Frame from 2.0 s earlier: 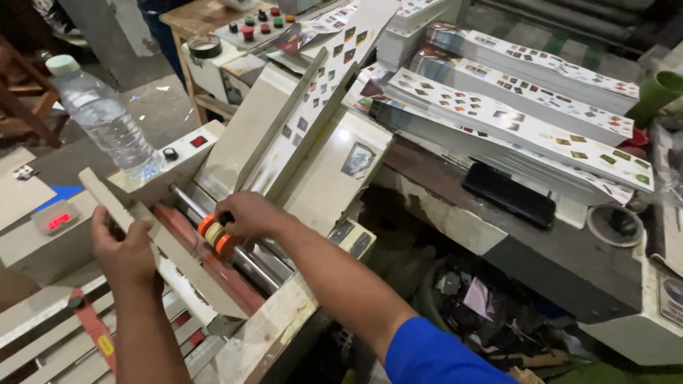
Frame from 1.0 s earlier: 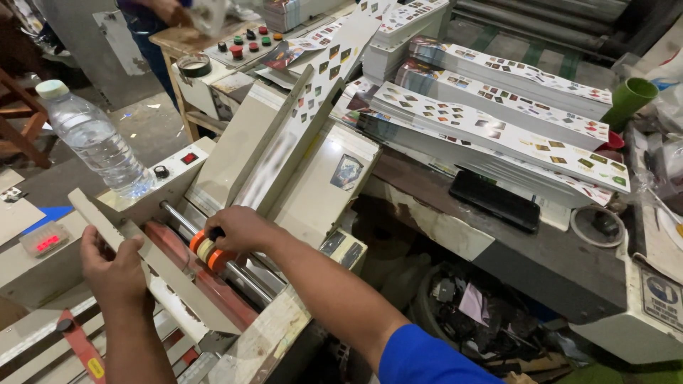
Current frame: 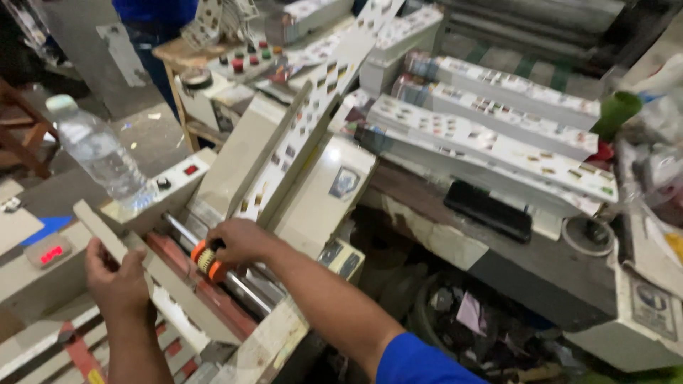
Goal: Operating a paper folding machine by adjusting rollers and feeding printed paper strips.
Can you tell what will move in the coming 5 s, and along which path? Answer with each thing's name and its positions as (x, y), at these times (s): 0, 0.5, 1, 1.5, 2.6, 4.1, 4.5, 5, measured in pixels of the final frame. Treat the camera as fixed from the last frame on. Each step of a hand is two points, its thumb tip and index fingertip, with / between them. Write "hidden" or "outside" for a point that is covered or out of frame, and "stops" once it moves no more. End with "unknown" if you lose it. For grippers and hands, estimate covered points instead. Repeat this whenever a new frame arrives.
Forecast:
beige hinged machine cover: (156, 282) (161, 271) (160, 269) (157, 269) (162, 281) (173, 281) (171, 277) (167, 277)
left hand: (135, 255)/(98, 241) (147, 250)/(106, 240) (153, 256)/(115, 242) (136, 262)/(118, 249) (118, 257)/(115, 244) (148, 260)/(132, 239) stops

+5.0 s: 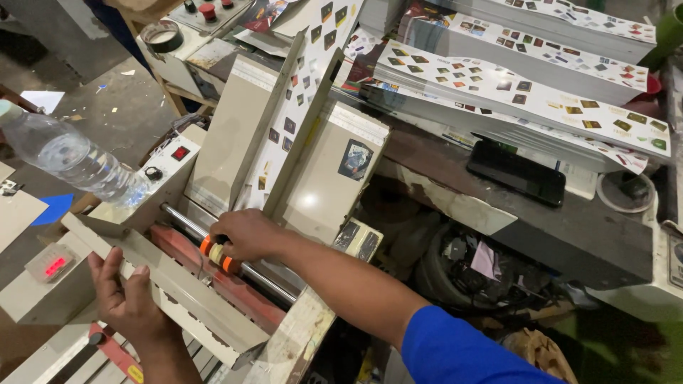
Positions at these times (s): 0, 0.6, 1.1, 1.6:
beige hinged machine cover: (168, 289) (167, 286) (168, 285) (150, 291)
left hand: (139, 274)/(122, 250) (140, 272)/(124, 247) (146, 267)/(118, 248) (135, 271)/(103, 255)
right hand: (232, 246)/(221, 241) (233, 248)/(224, 241) (225, 263)/(215, 250) (215, 243)/(196, 235)

